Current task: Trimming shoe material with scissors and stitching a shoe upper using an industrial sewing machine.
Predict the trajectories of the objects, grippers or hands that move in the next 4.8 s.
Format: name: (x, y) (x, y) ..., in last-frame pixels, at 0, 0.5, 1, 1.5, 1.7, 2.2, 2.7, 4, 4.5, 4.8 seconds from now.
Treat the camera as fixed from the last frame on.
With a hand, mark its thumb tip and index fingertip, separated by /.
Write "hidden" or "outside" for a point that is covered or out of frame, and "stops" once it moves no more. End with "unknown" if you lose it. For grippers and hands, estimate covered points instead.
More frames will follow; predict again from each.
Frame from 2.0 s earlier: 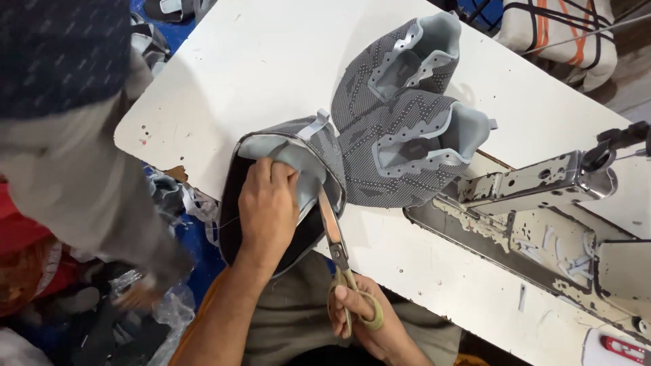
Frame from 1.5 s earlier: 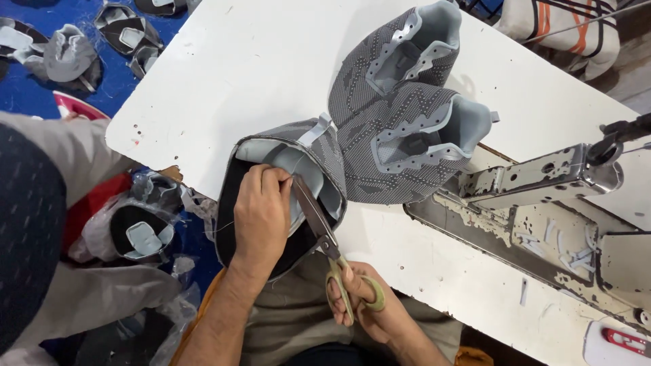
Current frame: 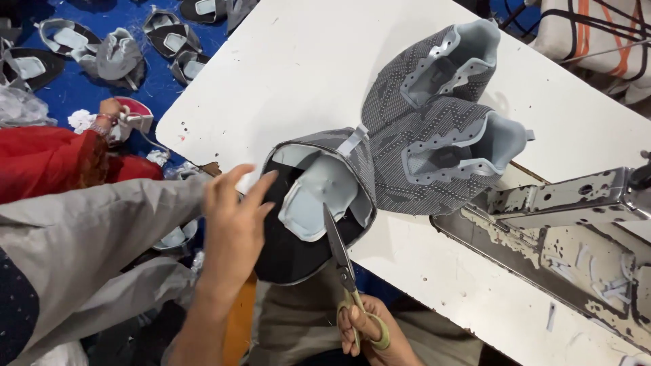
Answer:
brass-handled scissors: (346, 274) (347, 271) (347, 268) (345, 270) (348, 271) (394, 297) (381, 289) (344, 295) (339, 282) (342, 293)
grey knit shoe upper: (315, 205) (315, 205) (321, 202) (312, 207) (319, 204) (334, 209) (333, 203) (334, 200) (338, 199) (332, 203)
left hand: (272, 205)/(274, 178) (240, 206)/(227, 193) (286, 224)/(280, 200) (187, 213)/(157, 188) (323, 290)/(298, 223) (285, 228)/(270, 215) (323, 245)/(316, 222) (254, 202)/(250, 203) (291, 209)/(284, 208) (249, 204)/(245, 203)
right hand: (351, 305)/(352, 327) (353, 301)/(350, 321) (346, 299)/(347, 316) (350, 304)/(348, 316) (349, 307)/(346, 318) (372, 322)/(372, 312) (362, 319)/(365, 321) (363, 322)/(359, 344) (370, 307)/(351, 330) (371, 332)/(357, 345)

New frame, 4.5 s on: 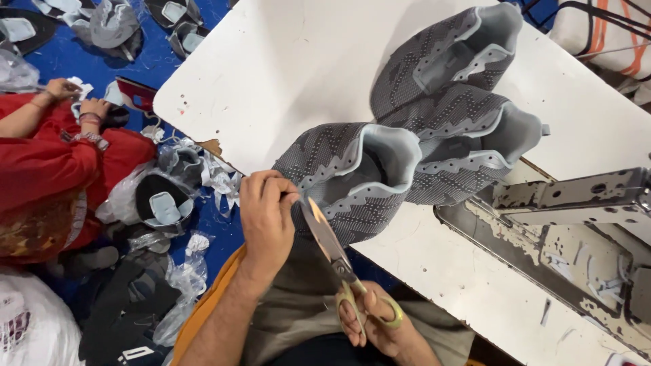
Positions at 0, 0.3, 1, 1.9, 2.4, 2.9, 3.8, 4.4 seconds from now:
brass-handled scissors: (343, 268) (345, 279) (398, 272) (364, 264) (357, 251) (361, 251) (377, 276) (382, 283)
grey knit shoe upper: (346, 183) (339, 187) (331, 177) (318, 172) (319, 170) (320, 174) (323, 167) (319, 165)
left hand: (297, 191)/(290, 190) (254, 184)/(249, 184) (321, 262)/(339, 249) (338, 183)/(299, 132) (327, 182)/(310, 177) (332, 184)/(309, 177) (360, 233)/(356, 189) (346, 181)/(341, 180)
right hand: (374, 294)/(353, 316) (375, 319)/(358, 331) (389, 309)/(379, 314) (374, 298)/(353, 307) (353, 276)/(345, 291) (350, 280)/(353, 292) (364, 305)/(365, 316) (387, 321)/(376, 330)

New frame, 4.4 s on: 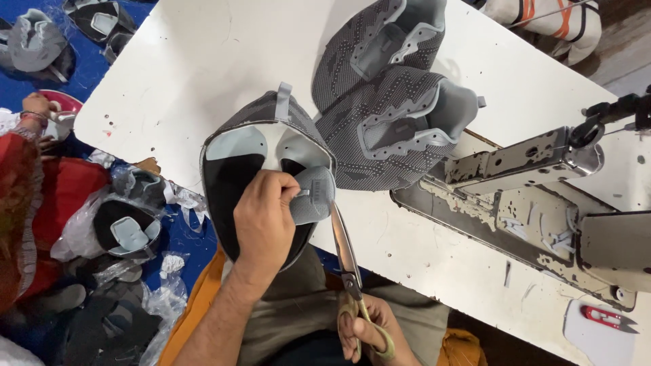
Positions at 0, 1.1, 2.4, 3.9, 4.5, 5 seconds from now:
brass-handled scissors: (350, 281) (354, 273) (349, 274) (343, 275) (366, 274) (333, 297)
grey knit shoe upper: (267, 175) (269, 182) (277, 187) (277, 187) (282, 186) (300, 183)
left hand: (296, 187)/(289, 187) (298, 201)/(300, 182) (220, 185)/(214, 167) (204, 212)/(192, 197) (291, 265)/(292, 259) (259, 242)/(229, 214)
right hand: (358, 317)/(351, 327) (372, 301)/(355, 323) (375, 306)/(355, 323) (352, 308)/(343, 323) (354, 305)/(350, 309) (354, 336)/(335, 341)

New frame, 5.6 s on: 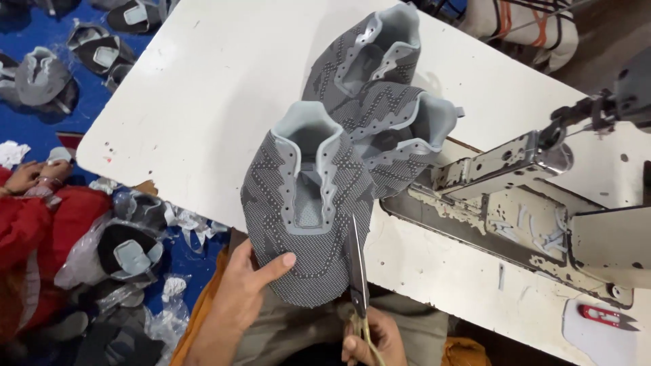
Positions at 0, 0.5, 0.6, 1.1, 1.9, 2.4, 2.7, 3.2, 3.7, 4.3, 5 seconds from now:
brass-handled scissors: (359, 297) (342, 285) (343, 274) (342, 293) (349, 283) (358, 272) (363, 297) (352, 284) (377, 290) (346, 285) (347, 280)
grey knit shoe upper: (307, 205) (246, 213) (243, 215) (237, 217) (302, 204) (311, 194) (307, 195) (309, 192) (284, 170) (279, 181) (282, 214)
left hand: (289, 257)/(287, 234) (223, 279)/(209, 239) (221, 286)/(208, 249) (211, 288)/(195, 243) (292, 215)/(268, 178) (288, 260)/(286, 237) (289, 255)/(281, 234) (300, 275)/(281, 220) (264, 243)/(243, 208) (288, 233)/(268, 207) (256, 270)/(231, 225)
right hand: (349, 337)/(347, 330) (343, 329)/(335, 314) (318, 320)/(355, 293) (329, 321)/(352, 318) (339, 315)/(342, 323) (349, 297)/(351, 316) (342, 331)/(356, 321) (341, 314)/(357, 311) (355, 322)/(360, 320) (334, 324)/(341, 321) (325, 318)/(353, 279)

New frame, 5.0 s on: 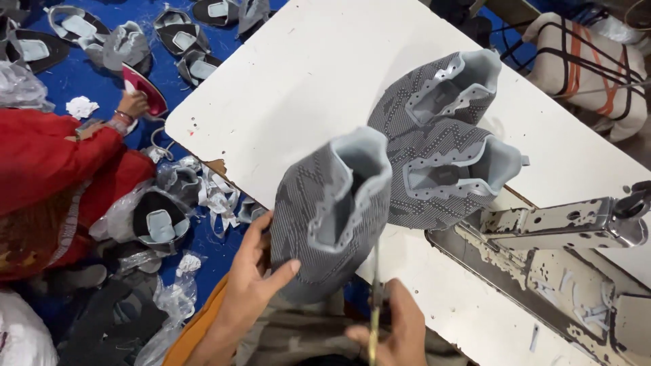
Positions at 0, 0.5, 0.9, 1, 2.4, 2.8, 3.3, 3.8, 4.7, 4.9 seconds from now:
brass-handled scissors: (376, 295) hidden hidden hidden (358, 276) (354, 255) (382, 248) (363, 295) (356, 281) (358, 287)
grey knit shoe upper: (331, 216) (315, 248) hidden hidden hidden hidden hidden hidden hidden hidden
grey knit shoe upper: (448, 173) (448, 173) (448, 173) (448, 173) (301, 167) (227, 151) (288, 144) (367, 184) stops
left hand: (298, 263)/(280, 215) (288, 235)/(285, 195) (173, 146)/(147, 108) (262, 176)/(253, 148) (269, 201)/(264, 188) (228, 212)/(223, 188) (257, 223)/(245, 195) (330, 235)/(319, 212) (332, 205)/(324, 200) (329, 198)/(322, 194)

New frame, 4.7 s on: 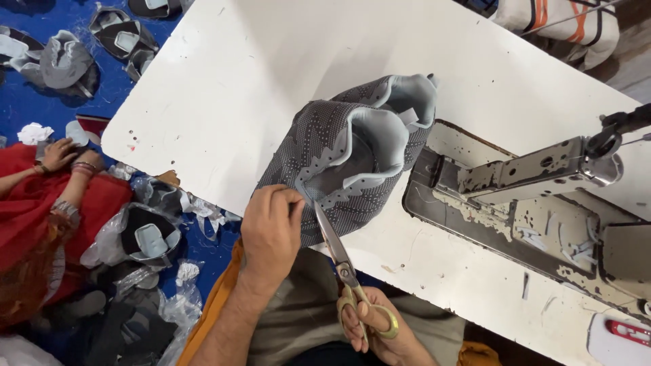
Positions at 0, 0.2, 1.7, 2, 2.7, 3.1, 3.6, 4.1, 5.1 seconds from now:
brass-handled scissors: (345, 271) (348, 278) (337, 255) (345, 294) (385, 301) (383, 294) (370, 288) (367, 268) (364, 259)
grey knit shoe upper: (331, 171) (335, 173) (338, 172) (323, 178) (321, 212) (329, 232) (351, 182) (361, 178) (364, 183)
left hand: (304, 201)/(295, 198) (300, 194)/(292, 191) (290, 187)/(284, 187) (210, 216)/(177, 200) (265, 248)/(264, 234) (269, 285)/(280, 278) (306, 233)/(317, 214) (331, 194)/(336, 191) (315, 183)/(315, 184)
right hand: (360, 299)/(358, 321) (375, 305)/(357, 325) (361, 280)/(350, 302) (369, 329)/(358, 340) (379, 341)/(367, 330) (374, 329)/(372, 333) (372, 322)/(369, 339) (398, 290)/(377, 321) (385, 281)/(374, 311)

